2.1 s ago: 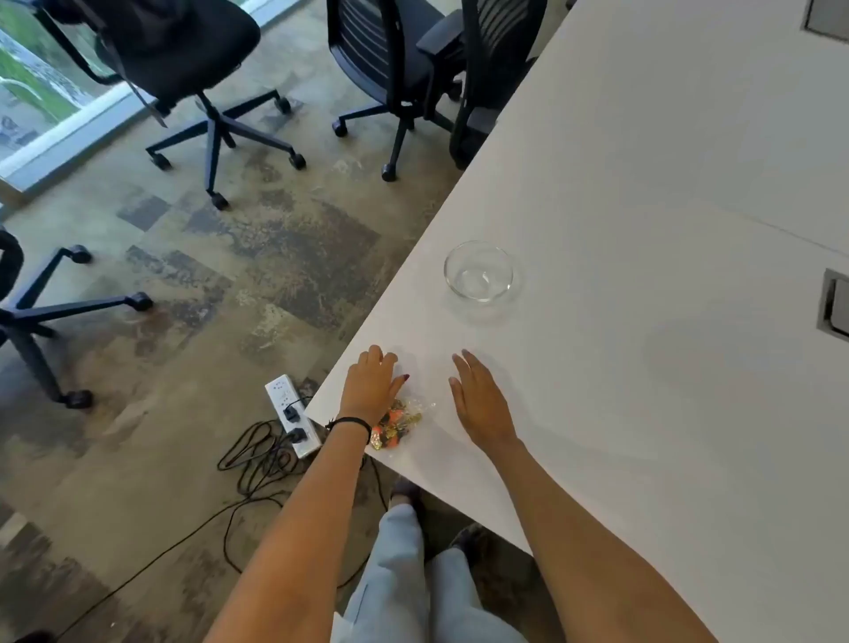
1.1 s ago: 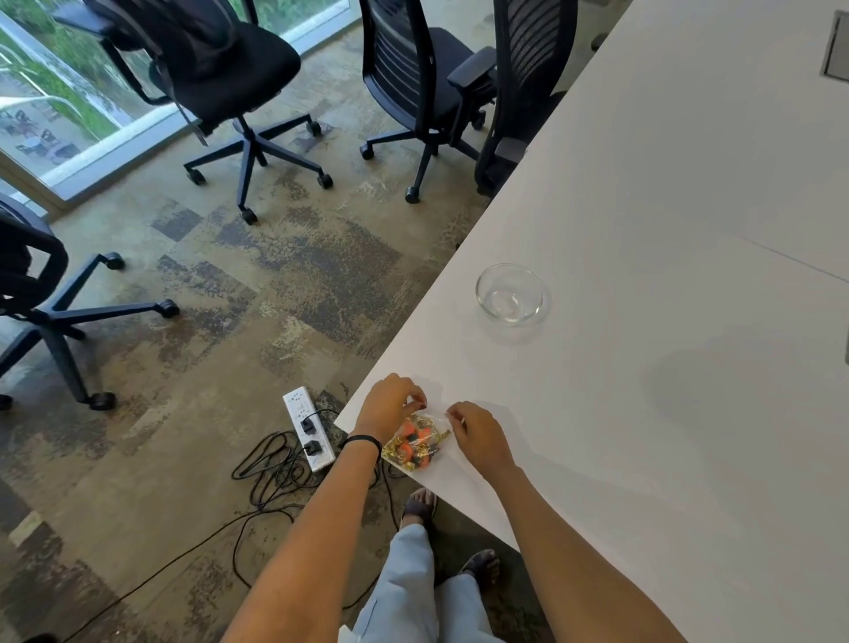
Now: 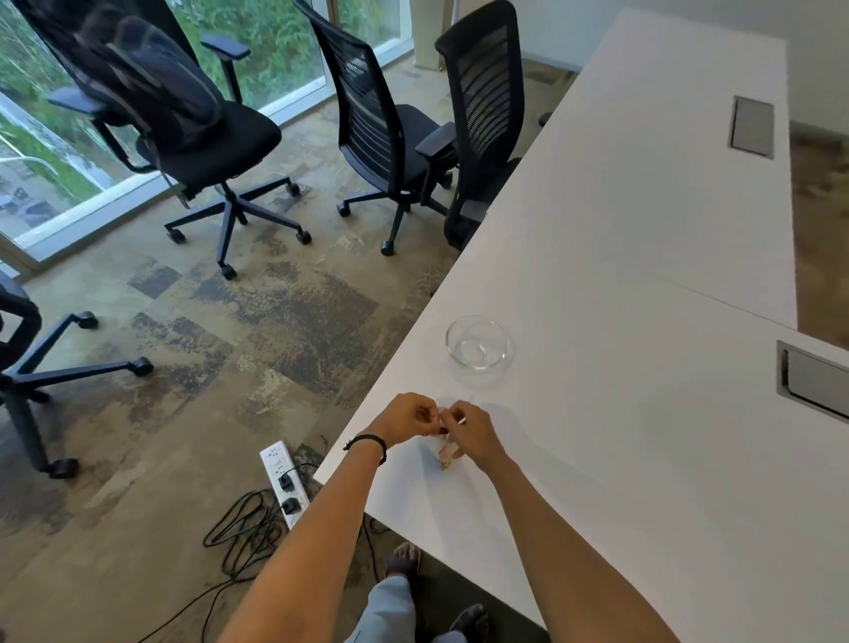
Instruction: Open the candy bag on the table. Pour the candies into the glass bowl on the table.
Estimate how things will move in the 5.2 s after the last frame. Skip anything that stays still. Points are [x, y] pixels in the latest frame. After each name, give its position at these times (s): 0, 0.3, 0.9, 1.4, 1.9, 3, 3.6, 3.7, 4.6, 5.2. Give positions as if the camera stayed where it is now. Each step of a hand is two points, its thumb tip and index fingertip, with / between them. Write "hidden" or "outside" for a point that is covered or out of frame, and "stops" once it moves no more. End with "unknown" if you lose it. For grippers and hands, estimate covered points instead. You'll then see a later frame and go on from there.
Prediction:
clear plastic candy bag: [447, 443] [446, 444] [449, 438] [451, 438] [457, 419] [478, 350] [478, 353] [476, 354] [480, 331] [484, 326]
gold and orange wrapped candies: [448, 453] [446, 454] [447, 449] [451, 448] [458, 416] [475, 364] [477, 368] [476, 365] [478, 350] [472, 347]
left hand: [437, 429]/[431, 430] [441, 432]/[436, 431] [435, 419]/[432, 427] [447, 419]/[452, 417] [438, 397]/[452, 394] [464, 333]/[496, 347] [466, 343]/[479, 364] [468, 343]/[474, 360] [476, 312]/[469, 313] [462, 306]/[468, 315]
right hand: [443, 410]/[444, 425] [447, 417]/[444, 428] [463, 421]/[456, 432] [462, 412]/[474, 420] [486, 421]/[471, 424] [493, 328]/[507, 316] [482, 348]/[479, 353] [483, 344]/[483, 353] [495, 308]/[493, 317] [517, 307]/[508, 310]

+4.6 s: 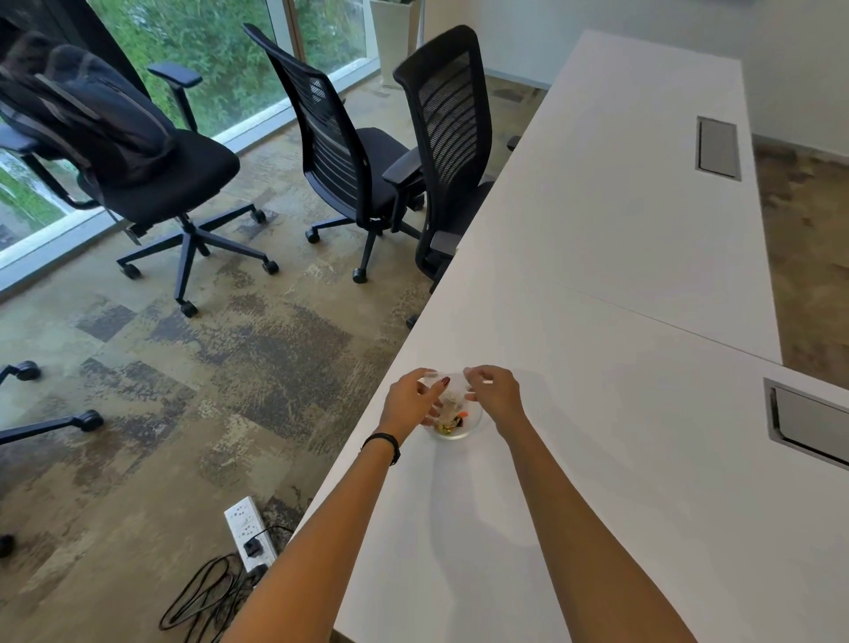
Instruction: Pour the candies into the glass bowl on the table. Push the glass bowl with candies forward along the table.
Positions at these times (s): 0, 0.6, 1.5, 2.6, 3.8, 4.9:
clear plastic candy bag: [452, 398] [456, 394] [459, 464] [382, 587] [373, 587] hidden
left hand: [446, 380]/[439, 377] [430, 374]/[437, 382] [428, 477]/[435, 473] [368, 542]/[371, 547] [398, 456]/[403, 445] [419, 389]/[437, 385]
right hand: [467, 372]/[466, 380] [492, 370]/[482, 373] [487, 418]/[493, 422] [410, 530]/[417, 510] [440, 441]/[451, 436] [472, 408]/[484, 388]

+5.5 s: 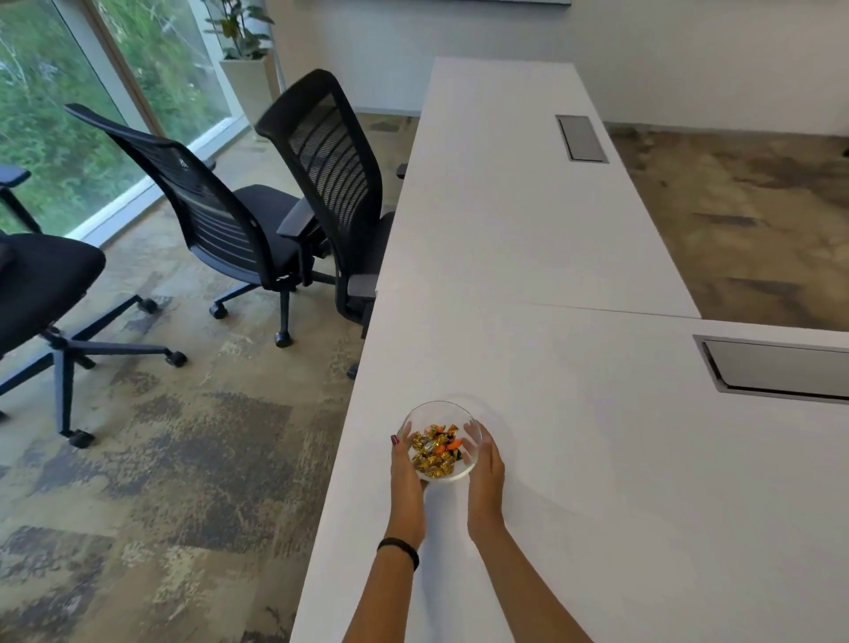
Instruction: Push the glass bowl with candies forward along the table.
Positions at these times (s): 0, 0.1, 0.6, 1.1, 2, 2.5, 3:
gold and orange wrapped candies: [435, 451] [445, 447] [544, 416] [738, 423] [766, 462] [757, 467] [759, 469]
clear glass bowl: [439, 441] [448, 438] [544, 405] [739, 413] [768, 456] [763, 462] [764, 463]
left hand: [411, 441]/[426, 426] [416, 434]/[425, 416] [506, 398]/[509, 384] [708, 403]/[697, 388] [740, 438]/[737, 440] [732, 448]/[729, 445] [731, 442]/[716, 435]
right hand: [480, 438]/[469, 419] [485, 431]/[476, 412] [588, 396]/[578, 378] [791, 409]/[769, 391] [808, 453]/[795, 441] [797, 462]/[787, 447] [810, 467]/[797, 454]

